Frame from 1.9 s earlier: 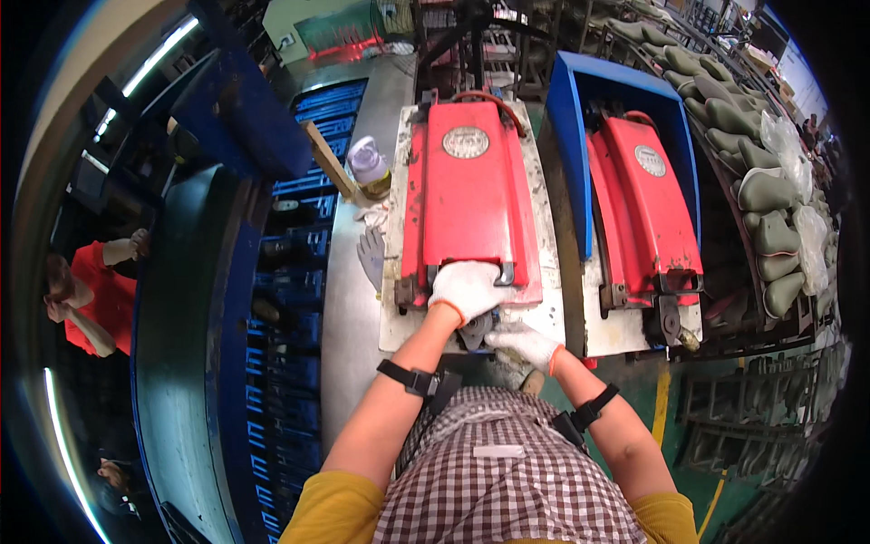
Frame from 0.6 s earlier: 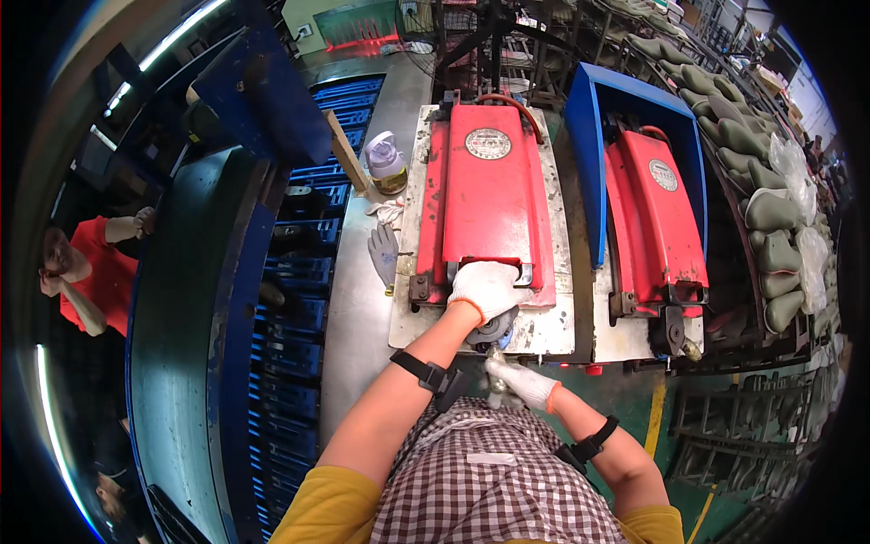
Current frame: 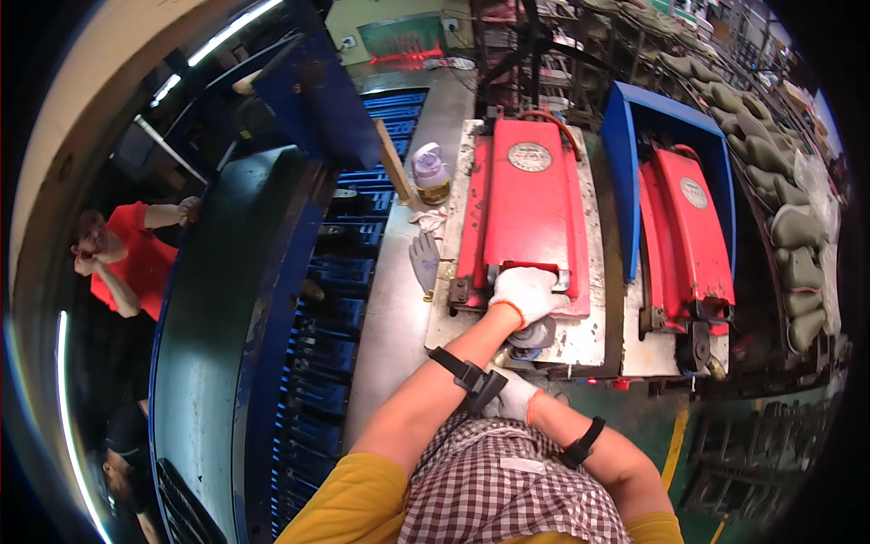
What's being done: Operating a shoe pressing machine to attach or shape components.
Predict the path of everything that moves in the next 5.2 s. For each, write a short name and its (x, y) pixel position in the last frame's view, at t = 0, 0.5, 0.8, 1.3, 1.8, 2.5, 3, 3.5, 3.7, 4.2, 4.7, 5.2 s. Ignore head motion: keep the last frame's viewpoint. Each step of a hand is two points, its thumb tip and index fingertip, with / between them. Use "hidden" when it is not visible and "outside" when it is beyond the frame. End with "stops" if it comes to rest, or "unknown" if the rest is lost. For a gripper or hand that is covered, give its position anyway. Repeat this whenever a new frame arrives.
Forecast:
red press lid with oval badge: (525, 211) (530, 185) (535, 166) (543, 172) (543, 172) (543, 172) (543, 172) (543, 172) (543, 172) (543, 172) (578, 181) (533, 202)
press locking lever with taped handle: (510, 354) (493, 340) stops
black shoe on green last: hidden hidden hidden (543, 261) (374, 320) (308, 318) (315, 310) stops
black shoe on green last: hidden hidden hidden hidden hidden hidden (299, 433) (326, 416) (390, 360) (513, 259) (513, 254) hidden
left hand: (567, 301)/(544, 294) (590, 227)/(573, 209) (585, 201)/(573, 146) (455, 302)/(443, 275) (384, 351)/(395, 340) (315, 344)/(290, 349) (278, 422)/(289, 420) (310, 421)/(327, 414) (368, 392)/(406, 380) (419, 237)/(392, 199) (567, 148)/(563, 124) (568, 272)/(549, 266)
right hand: (484, 359)/(478, 384) (549, 294)/(551, 290) (519, 244)/(533, 222) (565, 246)/(556, 242) (474, 353)/(472, 319) (532, 337)/(530, 313) (533, 334)/(533, 312) (522, 329)/(522, 311) (459, 361)/(455, 325) (514, 223)/(530, 211) (514, 242)/(531, 231) (528, 375)/(513, 374)

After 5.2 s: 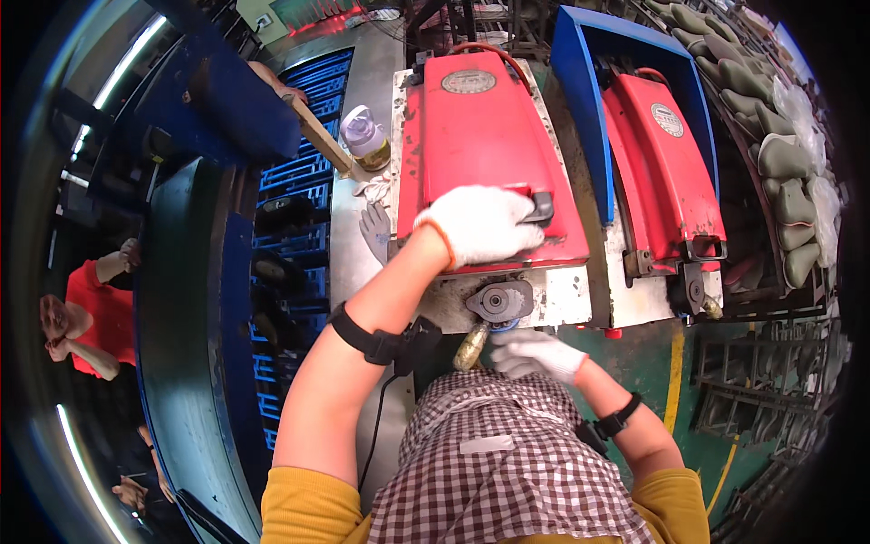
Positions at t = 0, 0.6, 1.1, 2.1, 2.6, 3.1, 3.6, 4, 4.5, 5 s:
red press lid with oval badge: (483, 152) (478, 170) stops
red press lid with blue hood: (662, 170) (662, 170) (662, 170) (710, 122) (691, 90) stops
press locking lever with taped handle: (478, 335) (527, 320) (516, 324) stops
press locking lever with taped handle: (707, 303) (707, 303) (698, 296) (684, 318) stops
black shoe on green last: hidden hidden hidden hidden (651, 233) (583, 268) (532, 288) (455, 291) (304, 359) (293, 341)
left hand: (536, 236)/(513, 229) (530, 261)/(503, 260) (634, 262)/(637, 249) (752, 163)/(762, 145) (570, 172)/(557, 162) (555, 251)/(487, 185) (420, 239)/(433, 210) (395, 276)/(434, 240) (318, 365)/(322, 355) (296, 340)/(292, 341)
right hand: (511, 346)/(495, 344) (558, 332)/(548, 331) (702, 292)/(703, 290) (647, 205)/(665, 174) (686, 268)/(650, 249) (623, 263)/(568, 267) (582, 281)/(532, 295) (547, 267)/(493, 285) (495, 312)/(481, 288) (548, 319)/(541, 295)

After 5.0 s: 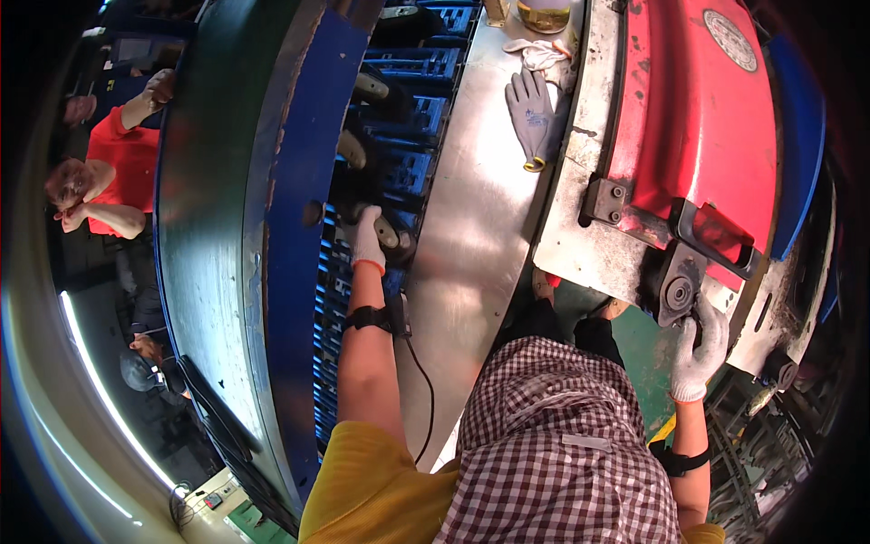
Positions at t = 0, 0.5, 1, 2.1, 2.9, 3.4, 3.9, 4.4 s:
red press lid with oval badge: (693, 122) (693, 122) (693, 122) (702, 99) (698, 98) (699, 100) (701, 106) (702, 124)
black shoe on green last: (381, 228) (354, 201) (348, 223) stops
left hand: (372, 208)/(364, 206) (339, 194)/(329, 202) (438, 268)/(406, 255) (721, 270)/(704, 244) (728, 277)/(694, 244) (729, 280)/(697, 244) (729, 278)/(699, 244) (684, 272)/(693, 253)
right hand: (691, 323)/(701, 296) (694, 323)/(703, 299) (690, 312)/(697, 296) (660, 307)/(663, 275) (652, 298)/(652, 276) (654, 301)/(654, 282) (656, 304)/(651, 284) (668, 303)/(661, 284)

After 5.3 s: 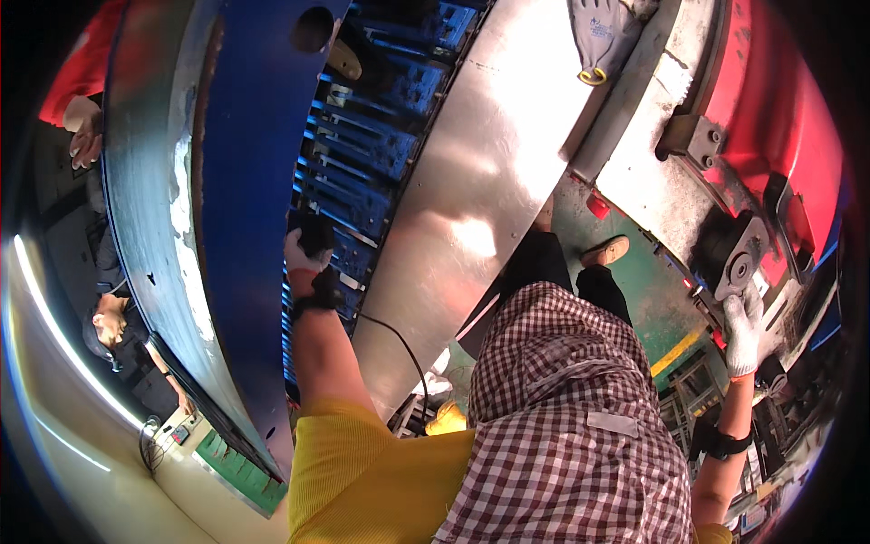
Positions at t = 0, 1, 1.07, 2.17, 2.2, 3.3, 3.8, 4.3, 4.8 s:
red press lid with oval badge: (768, 136) (768, 136) (768, 136) (768, 136) (768, 136) (768, 136) (786, 99) (774, 85) (775, 87)
press locking lever with taped handle: (756, 385) (756, 385) (756, 385) (756, 385) (756, 385) (756, 385) (770, 371) stops
black shoe on green last: (311, 231) (827, 326) (832, 334) (816, 294) (812, 299) hidden hidden hidden hidden
left hand: (294, 227)/(309, 225) (824, 360)/(838, 261) unknown
right hand: (729, 297)/(732, 271) (803, 382)/(822, 332) (811, 369)/(832, 339) (814, 289)/(829, 287) (813, 293)/(826, 290) (774, 412)/(778, 403) (776, 366)/(775, 365) stops

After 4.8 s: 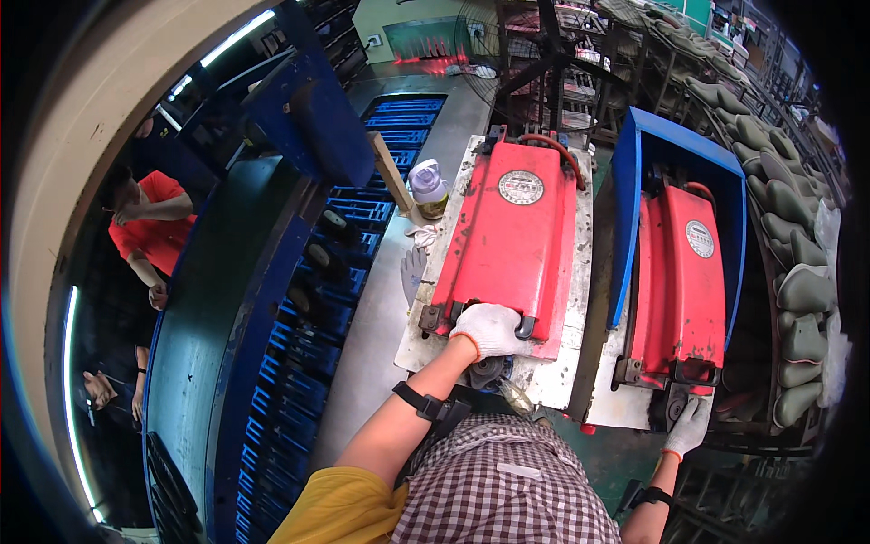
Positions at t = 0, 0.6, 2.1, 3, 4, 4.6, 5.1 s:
red press lid with oval badge: (506, 242) (505, 241) (511, 243) (507, 246) (510, 244) (509, 243) (512, 222)
press locking lever with taped handle: (511, 392) (511, 392) (511, 392) (511, 392) (501, 381) (479, 388) (457, 390)
left hand: (531, 352)/(506, 334) (531, 351)/(504, 334) (531, 351)/(505, 335) (529, 351)/(503, 334) (537, 347)/(504, 331) (537, 342)/(515, 329) (545, 281)/(528, 258)
right hand: (696, 399)/(702, 399) (695, 401)/(699, 401) (696, 400)/(700, 401) (696, 398)/(701, 399) (494, 390)/(498, 393) (451, 392)/(452, 415) (500, 368)/(502, 373)

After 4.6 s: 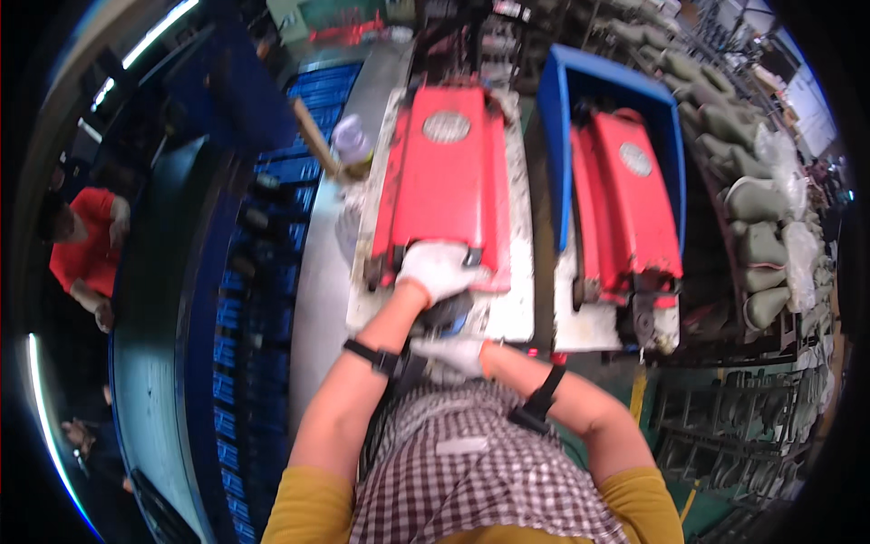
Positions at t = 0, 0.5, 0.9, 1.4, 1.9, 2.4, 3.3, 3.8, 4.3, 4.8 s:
red press lid with oval badge: (442, 184) (442, 157) (451, 115) stops
press locking lever with taped handle: (438, 333) (416, 338) stops
black shoe on green last: hidden hidden hidden (330, 260) (261, 320) (247, 300) stops
left hand: (488, 273)/(462, 266) (486, 200)/(465, 182) (442, 194)/(432, 139) (329, 277)/(356, 265) (253, 311)/(252, 313) (257, 306)/(241, 319) (311, 361)/(289, 352) (311, 362)/(288, 352) (313, 361)/(289, 351) (313, 360)/(292, 345)
right hand: (410, 344)/(417, 369) (456, 306)/(459, 313) (427, 215)/(452, 179) (371, 295)/(380, 258) (428, 291)/(431, 265) (428, 285)/(429, 269) stops

